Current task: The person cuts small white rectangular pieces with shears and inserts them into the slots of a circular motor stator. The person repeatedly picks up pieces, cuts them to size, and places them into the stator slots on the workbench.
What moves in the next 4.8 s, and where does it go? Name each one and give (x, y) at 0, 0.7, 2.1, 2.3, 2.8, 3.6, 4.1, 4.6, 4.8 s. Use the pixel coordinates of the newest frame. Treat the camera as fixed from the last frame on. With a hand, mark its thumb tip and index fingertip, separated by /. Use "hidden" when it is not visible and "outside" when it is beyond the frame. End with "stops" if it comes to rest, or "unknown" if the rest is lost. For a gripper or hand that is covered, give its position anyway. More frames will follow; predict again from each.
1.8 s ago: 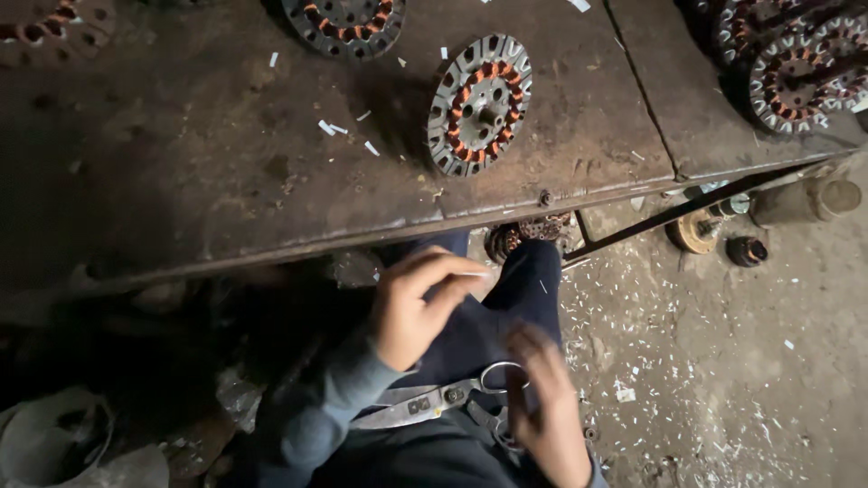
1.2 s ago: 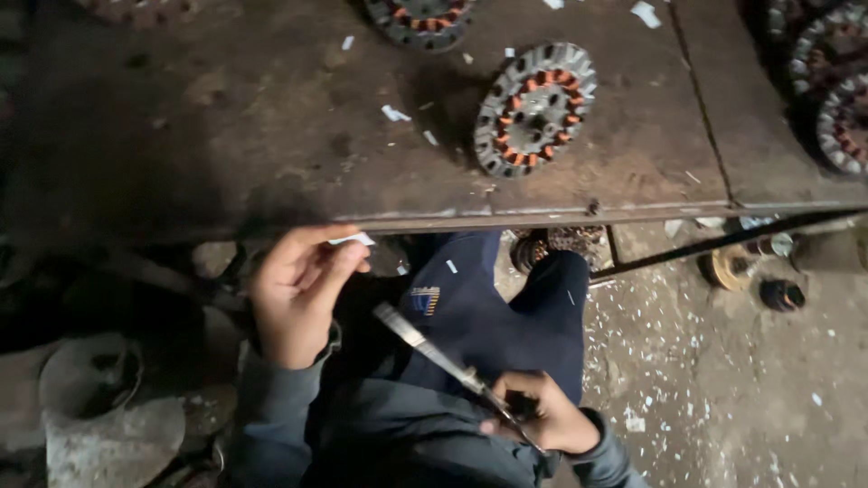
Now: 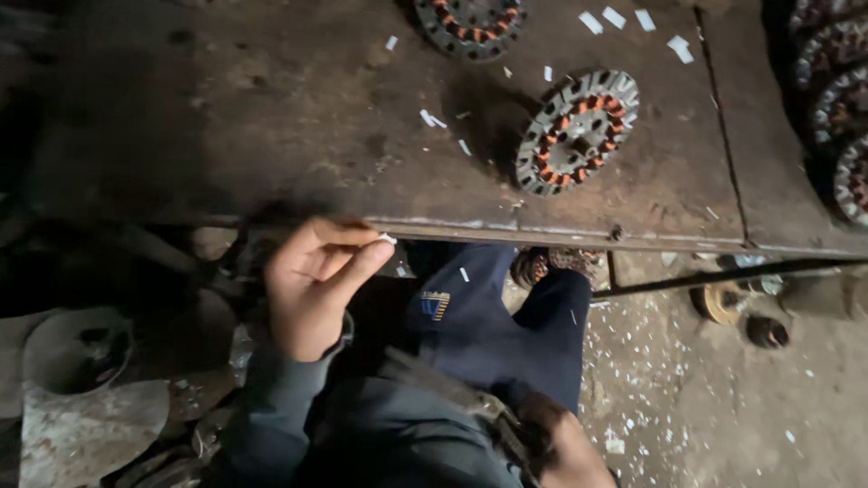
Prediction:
large metal shears: (481, 404) (501, 379) stops
copper-wound stator with shaft: (576, 131) (576, 131) (601, 173) (601, 162) (581, 188) (590, 174) (582, 175) (587, 168) (585, 163)
small white insulation piece: (387, 239) (538, 284) (626, 173) (640, 159) (613, 183) hidden hidden hidden hidden
small bunch of white pieces: (635, 27) (635, 27) (635, 27) (635, 27) (635, 27) (669, 11) (672, 56) (675, 102) (675, 102)
left hand: (384, 253)/(377, 236) (527, 288)/(528, 281) (581, 182)/(617, 145) (582, 173)/(608, 138) (607, 196)/(603, 155) (591, 173)/(593, 131) (586, 172)/(582, 137) (591, 166)/(588, 131) (587, 158)/(581, 123)
right hand: (515, 438)/(514, 412) (551, 294)/(546, 288) (625, 193)/(644, 168) (634, 179)/(687, 136) (626, 191)/(659, 164) (606, 24)/outside (671, 29)/outside outside outside

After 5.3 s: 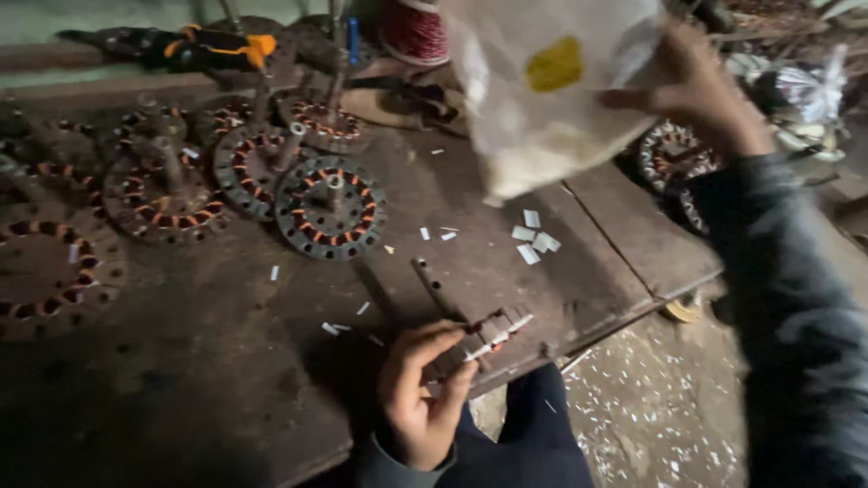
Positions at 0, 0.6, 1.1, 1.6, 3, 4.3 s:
plastic bag with yellow label: (553, 88) (697, 166) (661, 183) (659, 204) (650, 203) (748, 216)
left hand: (468, 360)/(451, 334) (458, 354)/(442, 330) (458, 348)/(443, 324) (452, 349)/(437, 326) (449, 352)/(432, 328) (446, 357)/(431, 332)
right hand: (608, 107)/(623, 37) (806, 132)/(741, 73) (768, 132)/(699, 85) (769, 143)/(718, 93) (763, 160)/(743, 118) (804, 224)/(788, 191)

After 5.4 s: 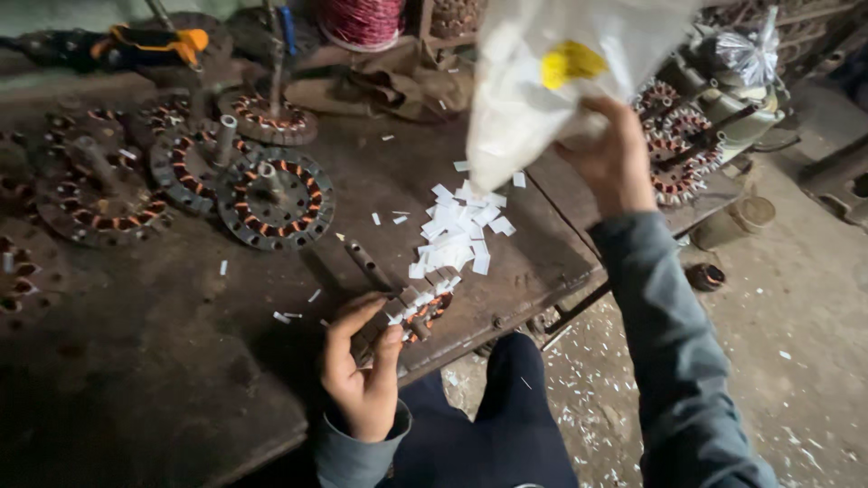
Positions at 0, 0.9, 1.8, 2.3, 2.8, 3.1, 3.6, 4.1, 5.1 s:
copper-wound stator with shaft: (412, 306) (387, 302) (403, 303) stops
plastic bag with yellow label: (563, 75) (412, 142) stops
small white insulation piece: hidden (446, 302) (448, 331) (421, 420) (468, 445) (480, 447) (455, 458) (437, 467) (440, 443)
left hand: (393, 329)/(376, 307) (358, 312)/(337, 286) (476, 366)/(474, 329) (410, 412)/(416, 394) (466, 456)/(465, 430) (477, 457)/(473, 437) (429, 430)/(418, 420) (418, 442)/(414, 436) (397, 441)/(391, 428)
right hand: (597, 102)/(584, 90) (526, 200)/(523, 184) outside outside outside outside outside outside (450, 455)/(455, 446)

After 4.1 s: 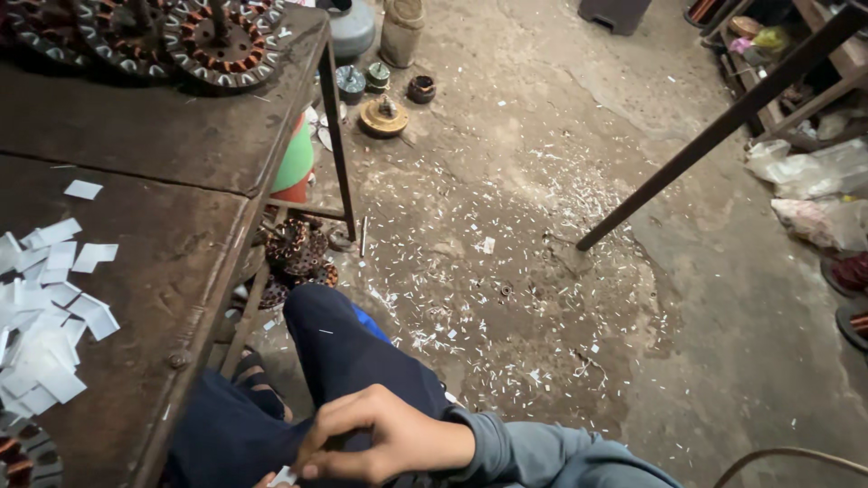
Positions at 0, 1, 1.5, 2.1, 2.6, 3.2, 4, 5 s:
copper-wound stator with shaft: (20, 458) (20, 458) outside (39, 478) (9, 487) outside outside outside
small white insulation piece: (282, 477) outside outside outside outside hidden hidden hidden
left hand: (300, 438)/(293, 438) outside outside outside outside outside outside (128, 362)/(121, 352)
right hand: (311, 476)/(310, 469) outside outside outside outside outside (407, 406)/(400, 397) (472, 395)/(450, 391)

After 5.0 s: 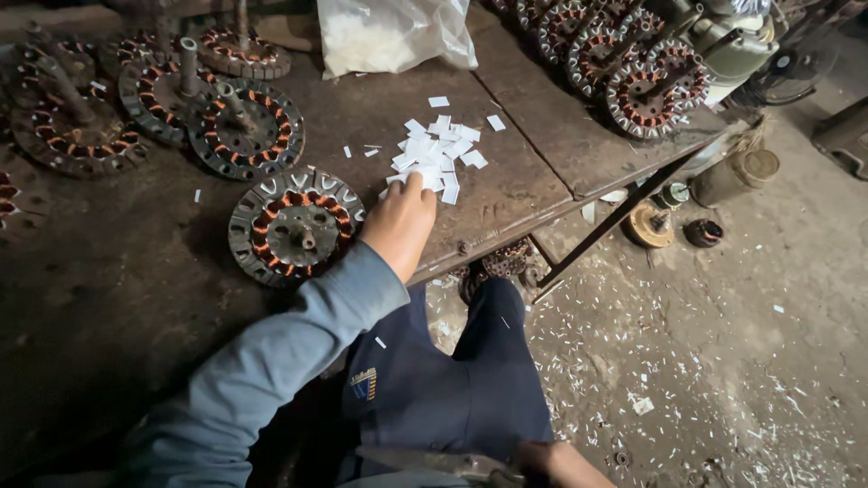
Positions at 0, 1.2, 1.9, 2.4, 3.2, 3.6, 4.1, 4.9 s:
large metal shears: (475, 468) (483, 370) (449, 473) (424, 452) stops
copper-wound stator with shaft: (298, 228) (298, 228) (298, 228) (298, 228) (298, 228) (298, 228) (312, 239) (352, 261)
small white insulation piece: hidden (467, 314) (384, 361) (396, 346) (335, 327) (294, 308) (323, 293) (368, 270)
left hand: (419, 215)/(421, 207) (454, 331)/(459, 310) (376, 373)/(375, 355) (379, 353)/(375, 345) (338, 340)/(319, 347) (299, 310)/(283, 312) (292, 274)/(280, 234) (367, 284)/(335, 252)
right hand: (527, 463)/(512, 442) (449, 402)/(480, 391) (515, 475)/(497, 446) (413, 350)/(405, 343) (346, 326)/(345, 324) (304, 311)/(295, 294) (303, 240)/(305, 228) (392, 277)/(386, 240)

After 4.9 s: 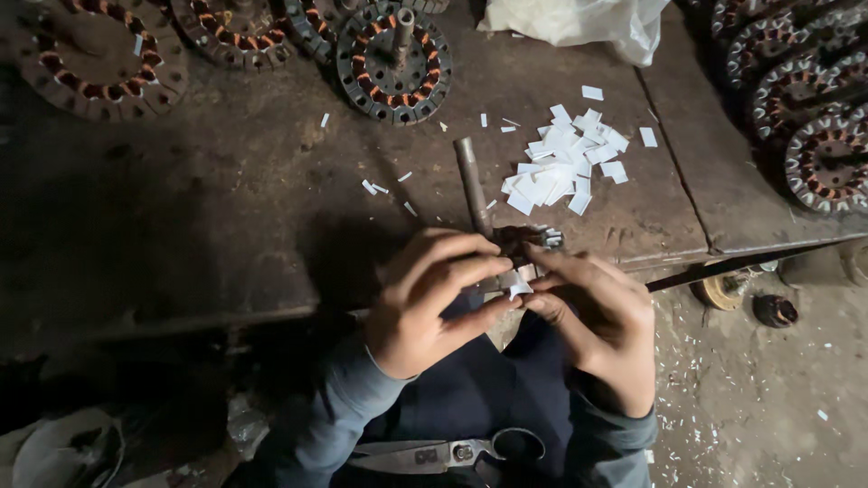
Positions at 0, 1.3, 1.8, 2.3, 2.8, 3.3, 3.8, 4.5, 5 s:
large metal shears: (458, 453) (477, 468) (555, 449) (538, 382) (520, 371) (493, 421) (451, 446) stops
copper-wound stator with shaft: (499, 264) (463, 182) stops
small white insulation piece: hidden hidden hidden (554, 326) (517, 337) (427, 324) (523, 358) (456, 311) (437, 141)
left hand: (513, 300)/(504, 259) (532, 228)/(537, 201) (540, 221)/(540, 212) (542, 333)/(549, 313) (508, 350)/(512, 331) (424, 337)/(412, 317) (506, 371)/(508, 351) (452, 304)/(429, 309) (411, 182)/(387, 131)
right hand: (530, 295)/(541, 253) outside/(529, 459) outside/(529, 466) (491, 431)/(516, 385) (505, 408)/(518, 410) (502, 470)/(498, 433) (534, 379)/(532, 363) (457, 325)/(465, 299) (442, 159)/(451, 141)

